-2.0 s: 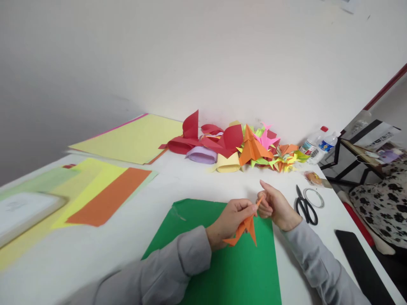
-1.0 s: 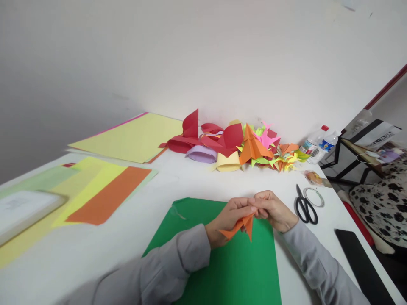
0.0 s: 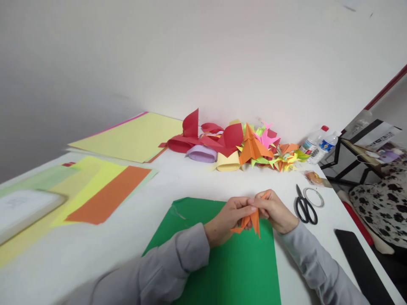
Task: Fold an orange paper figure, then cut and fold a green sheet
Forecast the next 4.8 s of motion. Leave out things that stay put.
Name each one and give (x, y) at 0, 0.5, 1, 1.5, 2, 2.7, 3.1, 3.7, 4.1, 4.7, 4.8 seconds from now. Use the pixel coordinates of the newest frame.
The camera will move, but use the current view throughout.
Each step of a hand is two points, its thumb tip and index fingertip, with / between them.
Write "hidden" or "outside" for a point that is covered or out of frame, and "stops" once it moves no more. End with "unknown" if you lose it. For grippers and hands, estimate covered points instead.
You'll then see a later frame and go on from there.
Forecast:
orange origami figure: (252, 218) (249, 219) (246, 217) (247, 215) (253, 211) (256, 207) (256, 206) stops
left hand: (261, 207)/(260, 215) (258, 209)/(256, 217) (256, 209)/(248, 216) (254, 207)/(245, 216) (258, 204)/(253, 214) (257, 203)/(251, 215) (258, 203)/(247, 214) (257, 205)/(250, 213) (257, 202)/(246, 212) (257, 206)/(250, 213) (257, 207)/(249, 213)
right hand: (247, 201)/(263, 215) (248, 196)/(264, 214) (255, 190)/(271, 210) (254, 190)/(271, 206) (263, 182)/(274, 201) (250, 197)/(262, 212) (250, 196)/(261, 212) (251, 196)/(262, 212) (249, 197)/(262, 210) (248, 199)/(257, 211) (248, 200)/(257, 211)

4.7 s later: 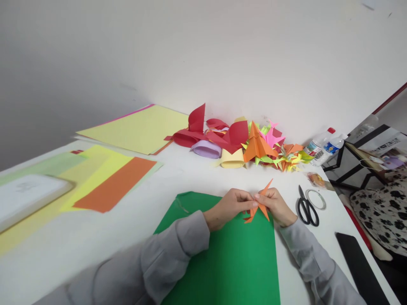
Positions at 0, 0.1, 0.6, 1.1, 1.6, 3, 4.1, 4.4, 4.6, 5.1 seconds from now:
left hand: (262, 205)/(254, 211) (262, 205)/(253, 211) (256, 194)/(251, 204) (257, 196)/(252, 201) (260, 206)/(252, 208) (258, 198)/(257, 201) (259, 199)/(256, 204) (261, 200)/(257, 205) (260, 202)/(253, 207) (259, 203)/(253, 207)
right hand: (253, 197)/(260, 209) (252, 197)/(260, 210) (253, 195)/(262, 213) (256, 190)/(262, 204) (256, 192)/(266, 206) (256, 194)/(259, 197) (257, 192)/(257, 198) (256, 191)/(262, 199) (256, 190)/(262, 199) (253, 199)/(257, 199)

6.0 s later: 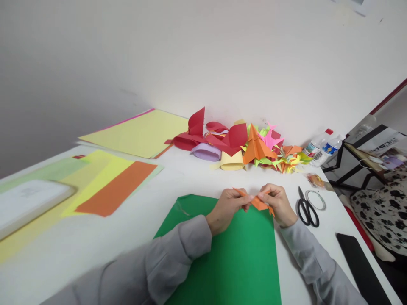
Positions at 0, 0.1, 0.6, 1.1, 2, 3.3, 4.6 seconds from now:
orange origami figure: (256, 202) (256, 201) (257, 201) (257, 199) (248, 188) (252, 195) (252, 196)
left hand: (256, 197)/(248, 207) (255, 194)/(248, 206) (244, 180)/(246, 201) (233, 174)/(245, 199) (253, 191)/(248, 201) (252, 196)/(252, 194) (246, 196)/(251, 199)
right hand: (257, 194)/(263, 199) (257, 194)/(263, 199) (257, 193)/(262, 199) (258, 192)/(263, 197) (263, 185)/(258, 189) (262, 194)/(255, 196) (251, 196)/(253, 201)

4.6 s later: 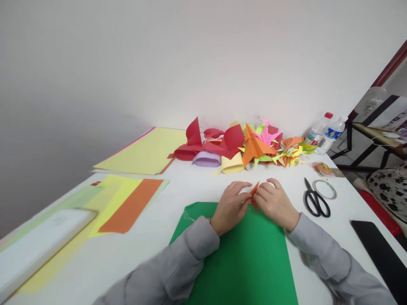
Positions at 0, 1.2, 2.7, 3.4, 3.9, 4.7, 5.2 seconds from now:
orange origami figure: (254, 195) (250, 193) (253, 190) (255, 185) (251, 190) (250, 194) (255, 199)
left hand: (248, 196)/(254, 198) (248, 193)/(251, 196) (243, 188)/(244, 192) (240, 184)/(234, 184) (250, 195)/(246, 187) (256, 197)/(254, 203) (258, 199)/(256, 205)
right hand: (253, 196)/(256, 200) (256, 195)/(256, 190) (261, 187)/(259, 190) (264, 184)/(261, 187) (260, 188)/(257, 189) (252, 199)/(253, 193) (255, 193)/(257, 197)

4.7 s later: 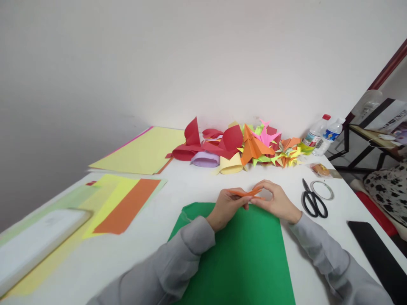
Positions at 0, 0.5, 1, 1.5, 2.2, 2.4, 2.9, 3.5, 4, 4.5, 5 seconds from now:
orange origami figure: (249, 194) (254, 200) (254, 201) (254, 201) (253, 201) (253, 201) (257, 194) (252, 189) (252, 189) stops
left hand: (255, 197)/(252, 203) (256, 199)/(255, 205) (256, 198)/(254, 204) (254, 194)/(253, 205) (236, 179)/(251, 201) (235, 178)/(249, 199) (253, 194)/(255, 200) (254, 201)/(254, 184) (252, 195)/(256, 188) (251, 190)/(256, 193) (254, 195)/(259, 193)
right hand: (251, 199)/(252, 194) (253, 194)/(255, 198) (255, 190)/(256, 197) (254, 193)/(255, 197) (254, 194)/(257, 199) (255, 194)/(257, 199) (258, 188)/(259, 191) (265, 178)/(263, 183) (266, 183)/(263, 183) (263, 189)/(263, 186) (264, 188)/(264, 186)

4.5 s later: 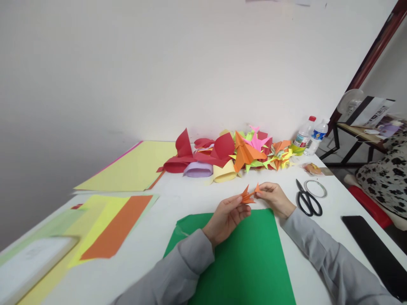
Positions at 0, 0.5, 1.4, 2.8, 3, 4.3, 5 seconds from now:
orange origami figure: (248, 196) (248, 197) (244, 193) (247, 195) (245, 192) (251, 205) (238, 197)
left hand: (244, 197)/(250, 199) (248, 201)/(253, 198) (244, 198)/(246, 190) (249, 202)/(255, 199) (249, 200)/(257, 202) (259, 217)/(252, 210) (250, 201)/(243, 204)
right hand: (256, 194)/(257, 191) (257, 193)/(258, 191) (259, 189)/(260, 196) (254, 194)/(253, 194) (254, 197)/(253, 195) (253, 200)/(252, 200) (248, 203)/(247, 199)

